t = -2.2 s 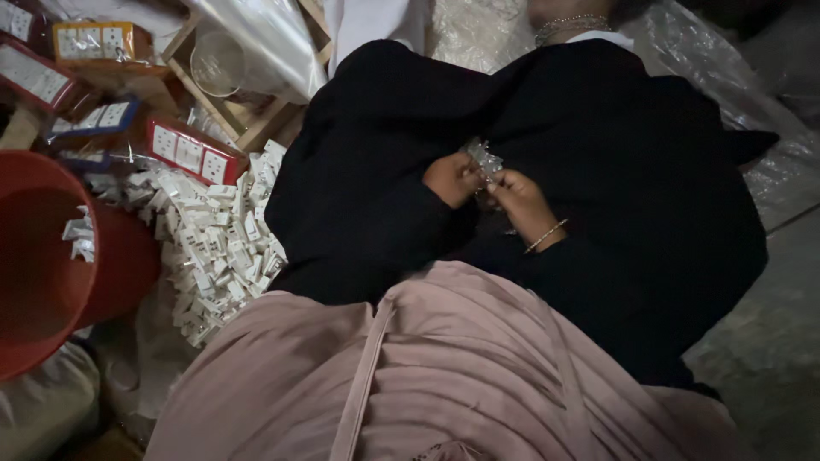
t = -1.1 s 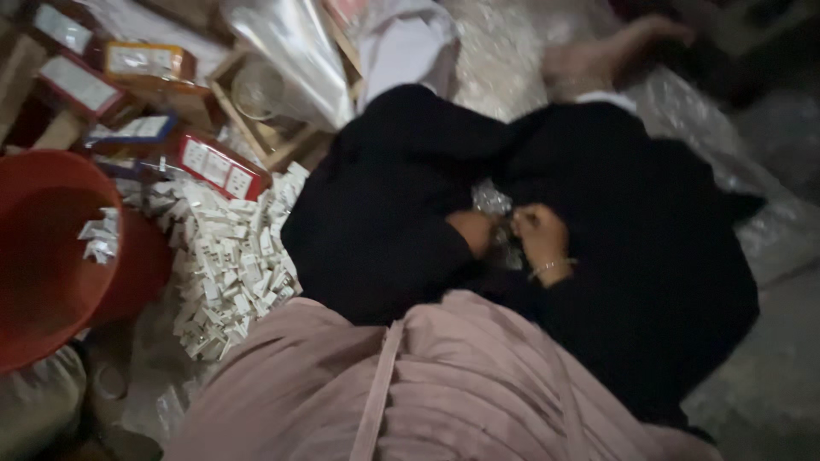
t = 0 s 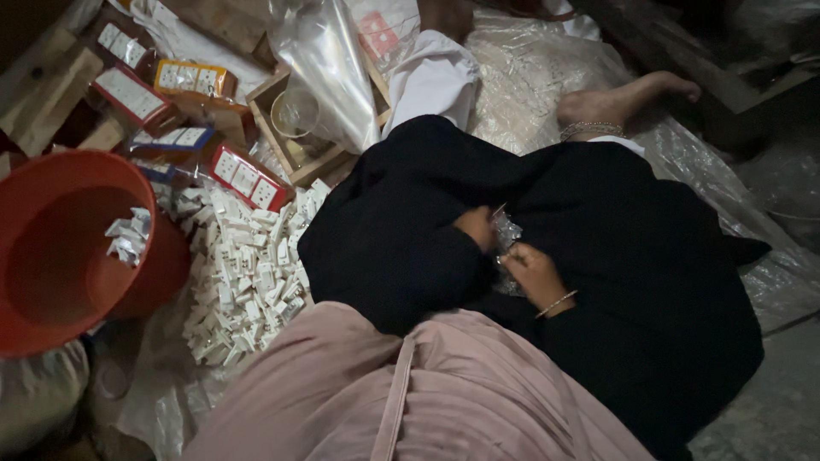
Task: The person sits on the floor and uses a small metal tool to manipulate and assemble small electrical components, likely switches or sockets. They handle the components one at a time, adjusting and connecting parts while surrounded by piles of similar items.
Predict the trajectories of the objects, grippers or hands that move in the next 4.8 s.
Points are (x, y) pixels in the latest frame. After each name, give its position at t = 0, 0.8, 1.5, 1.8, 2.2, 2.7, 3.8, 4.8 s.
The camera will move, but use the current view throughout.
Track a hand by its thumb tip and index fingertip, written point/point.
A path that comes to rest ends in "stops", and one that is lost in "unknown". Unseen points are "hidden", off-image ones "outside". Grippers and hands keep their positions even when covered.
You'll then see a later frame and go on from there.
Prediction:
small metal screwdriver: (497, 213) (495, 223) (500, 228) (504, 233) (505, 233) (507, 233) (506, 231) (495, 220)
left hand: (504, 233)/(498, 225) (496, 239)/(497, 236) (501, 248)/(498, 242) (498, 248)/(497, 241) (497, 248)/(494, 242) (497, 248)/(495, 242) (500, 245)/(497, 237) (490, 233)/(494, 230)
right hand: (507, 259)/(508, 265) (507, 256)/(505, 256) (508, 249)/(509, 248) stops

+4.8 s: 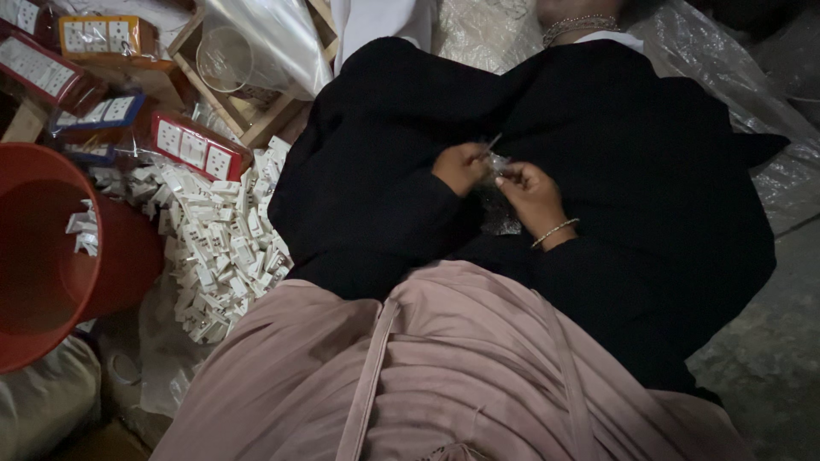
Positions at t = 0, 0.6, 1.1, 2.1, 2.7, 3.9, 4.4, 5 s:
small metal screwdriver: (491, 146) (493, 152) (497, 152) (502, 160) (498, 147) (483, 134) (510, 156) (507, 139)
left hand: (486, 162)/(491, 158) (492, 169)/(494, 169) (497, 171)/(500, 168) (498, 178)/(496, 173) (498, 168)/(499, 168) (489, 154)/(486, 154) (497, 162)/(505, 150) (512, 163)/(508, 163)
right hand: (502, 182)/(503, 176) (498, 180)/(497, 177) (502, 183)/(499, 180) (502, 186)/(500, 183) (507, 176)/(502, 176) (534, 169)/(538, 150) (535, 168)/(540, 150) (524, 168)/(515, 167)

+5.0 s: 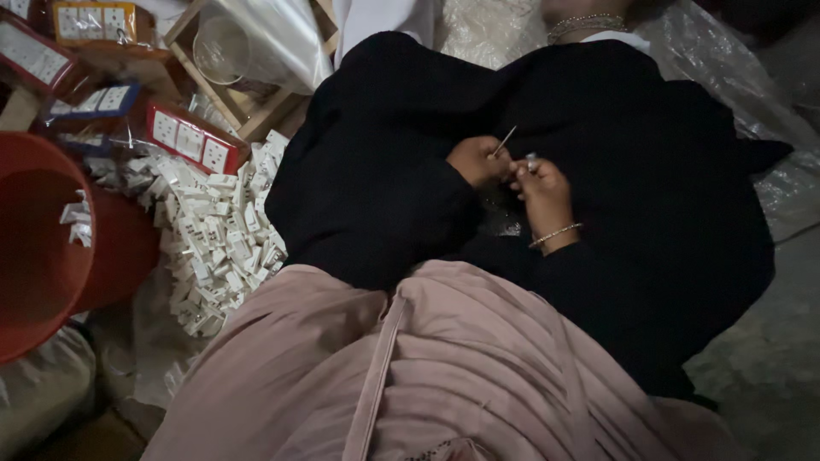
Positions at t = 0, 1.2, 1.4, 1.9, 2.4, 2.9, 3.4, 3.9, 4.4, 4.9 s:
small metal screwdriver: (504, 142) (483, 158) (485, 166) (500, 176) (501, 182) (505, 177) (488, 158) (490, 159) (486, 154) (497, 163)
left hand: (509, 166)/(504, 166) (484, 174)/(486, 174) (490, 181)/(485, 179) (486, 189)/(491, 182) (488, 195)/(492, 188) (493, 190)/(490, 185) (483, 175)/(481, 167) (489, 178)/(492, 173) (480, 173)/(476, 164) (497, 186)/(492, 178)
right hand: (520, 172)/(512, 170) (502, 181)/(504, 168) (498, 188)/(494, 187) (521, 173)/(516, 173) (517, 173)/(513, 170) (501, 183)/(514, 160) (496, 195)/(499, 200) (495, 186)/(492, 187) (496, 188)/(495, 190) (504, 184)/(501, 180)

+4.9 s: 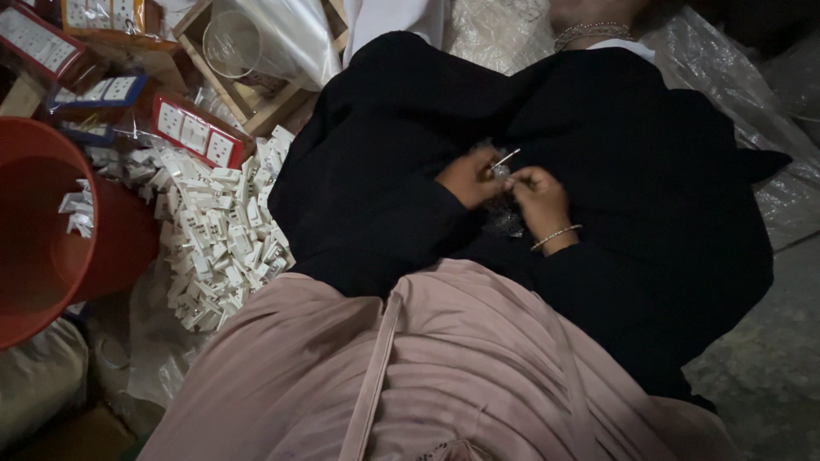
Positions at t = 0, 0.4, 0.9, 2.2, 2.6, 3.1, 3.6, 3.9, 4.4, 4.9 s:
small metal screwdriver: (504, 160) (475, 118) hidden hidden hidden hidden (483, 151) (488, 156) (498, 159) (504, 180)
left hand: (504, 183)/(499, 175) (483, 141)/(488, 135) (484, 148)/(487, 143) (490, 174)/(488, 171) (490, 179)/(491, 175) (491, 178)/(493, 172) (487, 169)/(488, 166) (493, 179)/(498, 172) (493, 180)/(492, 172) (495, 194)/(494, 188)
right hand: (511, 182)/(508, 178) (534, 169)/(532, 161) (533, 170)/(530, 160) (498, 186)/(496, 185) (502, 180)/(499, 174) (505, 184)/(499, 176) (501, 182)/(494, 182) (500, 186)/(495, 184) (509, 183)/(504, 185) (524, 170)/(517, 173)

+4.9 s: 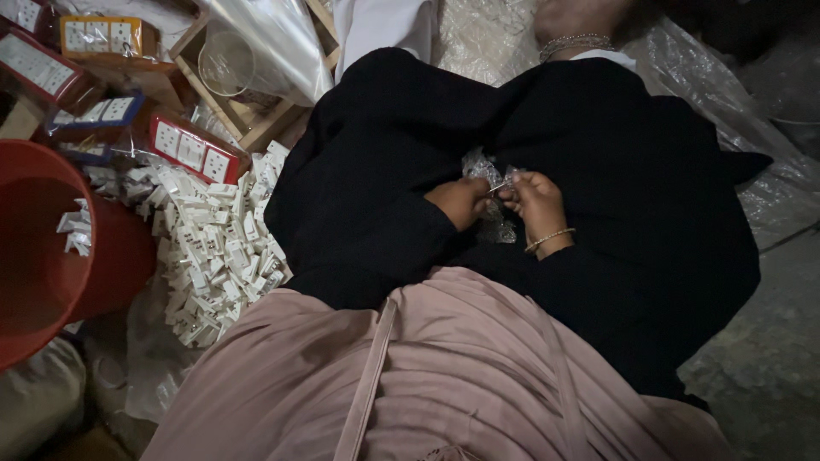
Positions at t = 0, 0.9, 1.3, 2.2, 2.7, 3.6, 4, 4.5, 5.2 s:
small metal screwdriver: (496, 187) (493, 189) (491, 181) (488, 164) (486, 162) (497, 165) (474, 139) (480, 142) (488, 147)
left hand: (487, 201)/(487, 195) (488, 195)/(486, 190) (479, 194)/(480, 190) (487, 184)/(488, 182) (489, 181)/(494, 176) (497, 182)/(493, 185) (478, 159)/(482, 158) (485, 178)/(484, 173) (493, 163)/(496, 162)
right hand: (515, 177)/(508, 179) (497, 184)/(492, 187) (493, 193)/(498, 201) (487, 200)/(487, 201) (497, 188)/(493, 192) (501, 192)/(500, 186) (524, 179)/(530, 161) (532, 174)/(537, 157) (507, 181)/(503, 182)

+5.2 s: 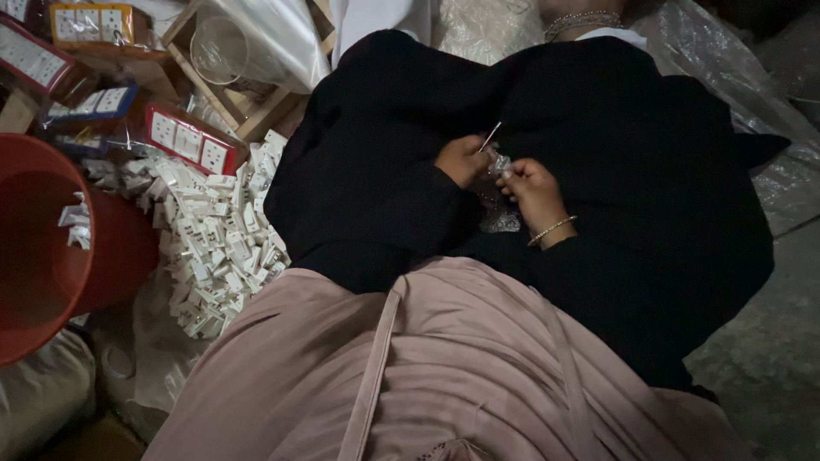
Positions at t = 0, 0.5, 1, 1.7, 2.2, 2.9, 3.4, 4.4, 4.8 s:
small metal screwdriver: (488, 138) (495, 143) (509, 149) (476, 131) (472, 101) (388, 99) (304, 97) (435, 141) (471, 153)
bunch of small shiny metal parts: (495, 193) (495, 193) (495, 193) (495, 193) (495, 193) (495, 193) (494, 190) (469, 198) (469, 198)
left hand: (493, 155)/(496, 154) (495, 162)/(496, 163) (508, 170)/(501, 166) (483, 155)/(487, 153) (477, 125)/(479, 126) (433, 107)/(431, 100) (336, 106)/(330, 93) (369, 76)/(358, 69) (477, 180)/(487, 169)
right hand: (507, 173)/(503, 174) (510, 172)/(503, 176) (516, 175)/(512, 175) (553, 140)/(563, 108) (562, 137)/(572, 114) (585, 130)/(589, 127) (742, 123)/(742, 123) (518, 155)/(526, 134) (442, 296)/(440, 287)

